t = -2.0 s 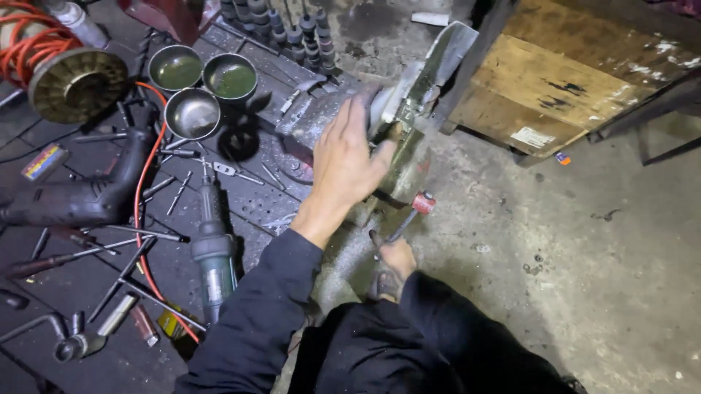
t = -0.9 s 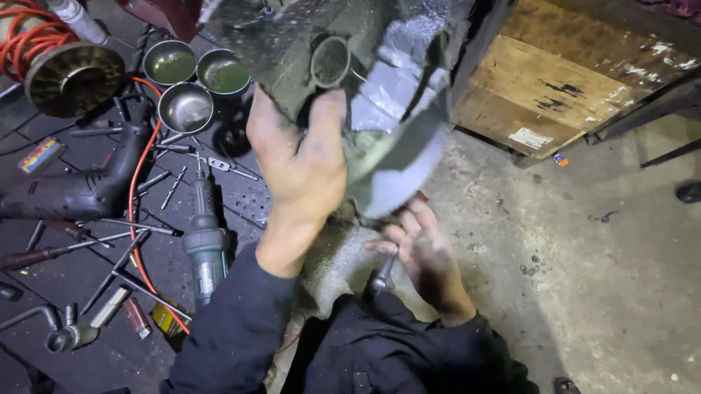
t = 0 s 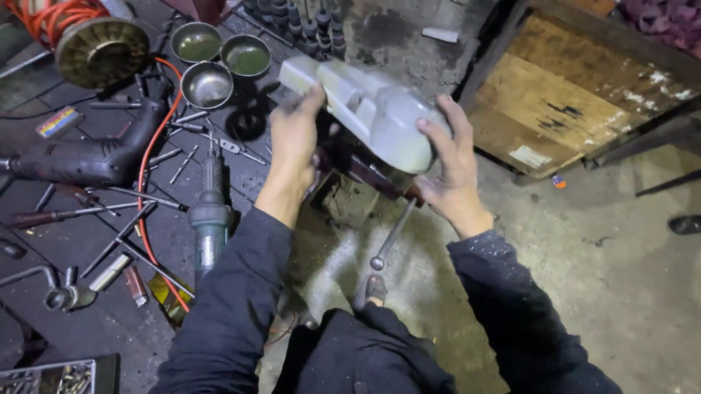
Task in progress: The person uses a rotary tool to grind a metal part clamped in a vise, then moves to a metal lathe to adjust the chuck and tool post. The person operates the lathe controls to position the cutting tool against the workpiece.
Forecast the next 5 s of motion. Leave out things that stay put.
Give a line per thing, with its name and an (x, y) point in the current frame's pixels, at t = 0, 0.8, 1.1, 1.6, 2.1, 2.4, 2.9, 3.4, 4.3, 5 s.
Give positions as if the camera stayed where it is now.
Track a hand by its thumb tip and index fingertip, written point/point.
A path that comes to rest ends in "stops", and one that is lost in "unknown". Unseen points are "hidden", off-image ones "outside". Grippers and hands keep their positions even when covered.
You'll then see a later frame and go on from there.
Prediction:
silver metal engine cover: (367, 109) (354, 106) (353, 106) (356, 112) (356, 112) hidden hidden hidden hidden hidden
left hand: (321, 79)/(310, 89) (322, 105)/(314, 114) (312, 122)/(311, 127) (332, 228)/(339, 193) (316, 318)/(304, 304) (303, 380)/(292, 388) outside outside outside unknown
right hand: (408, 165)/(418, 124) (375, 156)/(407, 104) (378, 157)/(408, 103) (444, 212)/(439, 205) (335, 270)/(317, 287) (346, 283)/(341, 293) (310, 352)/(313, 357) outside outside outside

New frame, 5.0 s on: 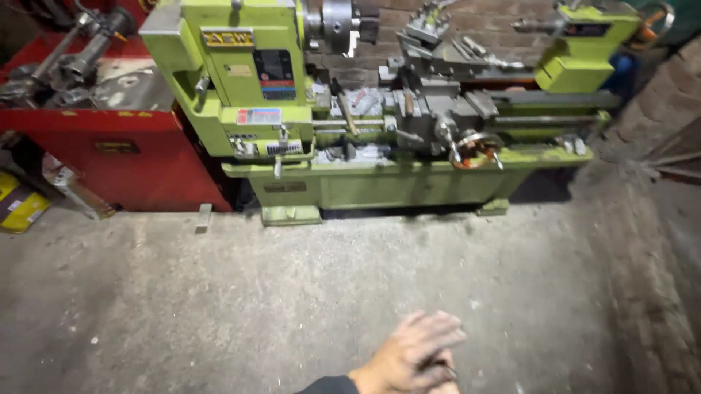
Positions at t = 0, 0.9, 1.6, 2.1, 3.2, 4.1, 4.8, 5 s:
round steel lathe chuck: (337, 24) (337, 24) (336, 40) (330, 23) stops
finned metal cylinder workpiece: (368, 24) (368, 24) (366, 39) (369, 20) stops
left hand: (442, 365)/(452, 331) (369, 29)/(350, 19) outside/(337, 7) (349, 97)/(345, 85) (433, 57)/(431, 60) (416, 78)/(415, 79) (431, 81)/(435, 68) (351, 141)/(347, 144)
right hand: (432, 333)/(417, 320) (419, 31)/(416, 27) outside/(458, 12) outside/(455, 3) (396, 3)/(395, 22) (364, 129)/(374, 136) (370, 137)/(372, 140) (372, 133)/(374, 136)

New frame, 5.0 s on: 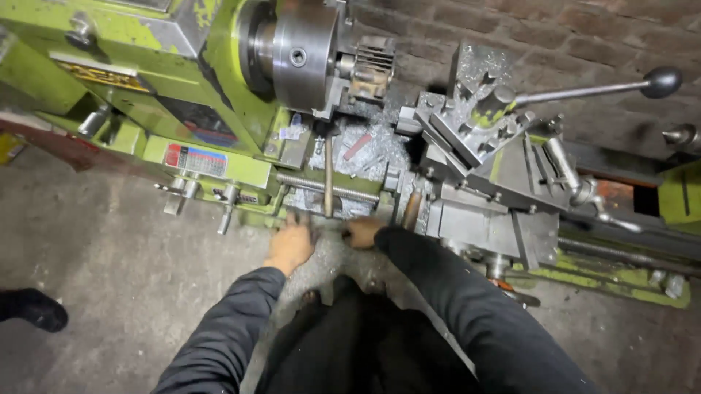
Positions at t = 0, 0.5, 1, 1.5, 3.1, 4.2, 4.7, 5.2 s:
round steel lathe chuck: (305, 57) (305, 57) (318, 60) (317, 78) (316, 70) stops
finned metal cylinder workpiece: (372, 69) (372, 69) (375, 79) (368, 85) (380, 82) stops
long bent switch lever with black knob: outside outside outside outside outside hidden hidden (269, 1)
left hand: (311, 246)/(307, 245) (330, 222)/(326, 219) (345, 56)/(332, 17) (388, 6)/outside outside unknown
right hand: (345, 242)/(349, 242) (306, 230)/(307, 218) (401, 163)/(396, 156) (480, 66)/(487, 73) (498, 90)/(506, 91) (487, 71)/(494, 69) (467, 84)/(469, 86) (458, 90)/(466, 93)

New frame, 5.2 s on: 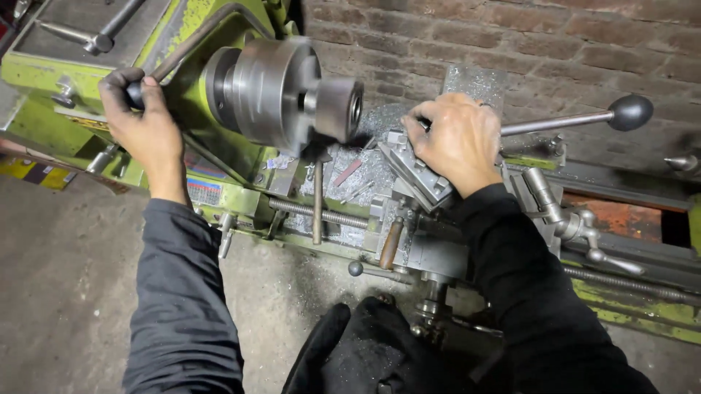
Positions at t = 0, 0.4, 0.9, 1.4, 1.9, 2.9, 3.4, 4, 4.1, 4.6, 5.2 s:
long bent switch lever with black knob: (188, 46) (180, 27) (178, 82) hidden hidden hidden hidden hidden hidden hidden hidden
lathe tool post with ball-tipped lever: (438, 153) (438, 153) (438, 153) (438, 153) (433, 148) (426, 140) (413, 123) (416, 132) (412, 128) (411, 119) (415, 122)
steel cross-slide ball crank: (425, 326) (425, 326) (425, 326) (426, 334) (428, 330) (419, 339) (420, 330) (416, 326) stops
left hand: (146, 84)/(140, 80) (140, 45)/(132, 36) (256, 226)/(257, 222) (426, 346)/(420, 337) (441, 347)/(441, 348) (406, 354)/(415, 352) (406, 343)/(412, 348) (430, 361)/(434, 348) (425, 353)/(419, 341) (410, 360)/(420, 343) (417, 355)/(418, 341)
right hand: (405, 115)/(417, 117) (408, 109)/(418, 117) (410, 122)/(416, 116) (455, 305)/(449, 294) (512, 358)/(521, 359) (504, 350)/(503, 353) (471, 333)/(468, 335) (446, 338)/(444, 356) (432, 342)/(436, 335) (431, 330)/(432, 341) (515, 338)/(506, 317)

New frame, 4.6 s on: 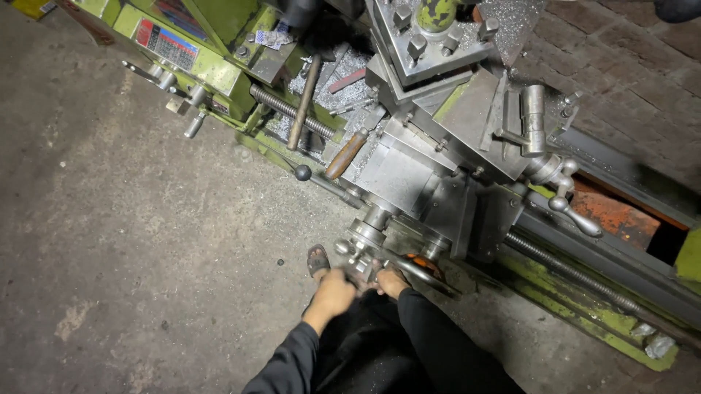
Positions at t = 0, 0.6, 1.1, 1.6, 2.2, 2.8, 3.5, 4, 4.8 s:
lathe tool post with ball-tipped lever: (434, 27) (437, 25) (433, 21) (433, 24) (435, 16) (432, 27) (431, 42) (433, 41) (432, 34)
carriage handwheel with orange hub: (422, 274) (423, 272) (418, 271) (414, 269) stops
left hand: (344, 288)/(360, 276) (353, 285)/(359, 274) (360, 287)/(362, 282) (373, 292)/(365, 280) (373, 287)/(361, 278) (376, 296)/(353, 246) (359, 273)/(349, 260) (344, 254)/(340, 253) (330, 248)/(328, 245)
right hand: (379, 270)/(377, 281) (454, 297)/(454, 277) (433, 285)/(440, 287) (417, 275)/(432, 275) (405, 271)/(427, 273) (402, 270)/(428, 278) (407, 272)/(419, 266) (402, 269)/(418, 262) (407, 274)/(424, 272)

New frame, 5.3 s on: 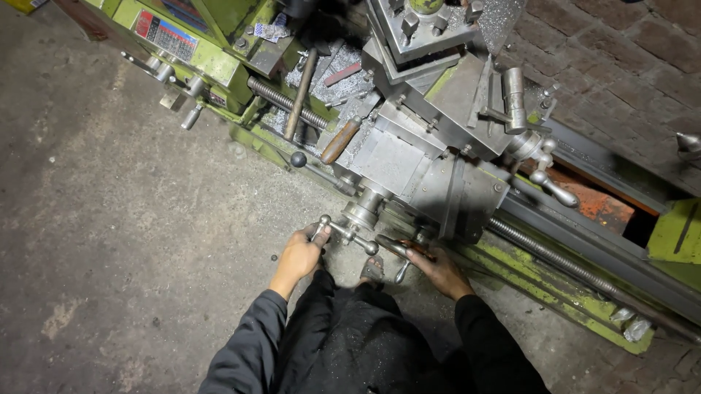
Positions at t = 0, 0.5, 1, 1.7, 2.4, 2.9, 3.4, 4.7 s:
carriage handwheel with orange hub: (405, 247) (405, 247) (404, 246) (404, 247) (415, 260) (409, 255) (405, 253) (402, 251)
left hand: (322, 230)/(320, 229) (324, 230)/(322, 231) (328, 230)/(325, 238) (355, 257)/(356, 252) (372, 265)/(371, 262) (346, 263)/(339, 260) (379, 274)/(361, 273) (359, 260)/(349, 265)
right hand: (398, 252)/(410, 259) (399, 249)/(420, 256) (395, 248)/(425, 255) (395, 246)/(426, 253) (433, 280)/(431, 255) (433, 280)/(431, 256) (429, 279)/(431, 257) (400, 263)/(418, 257)

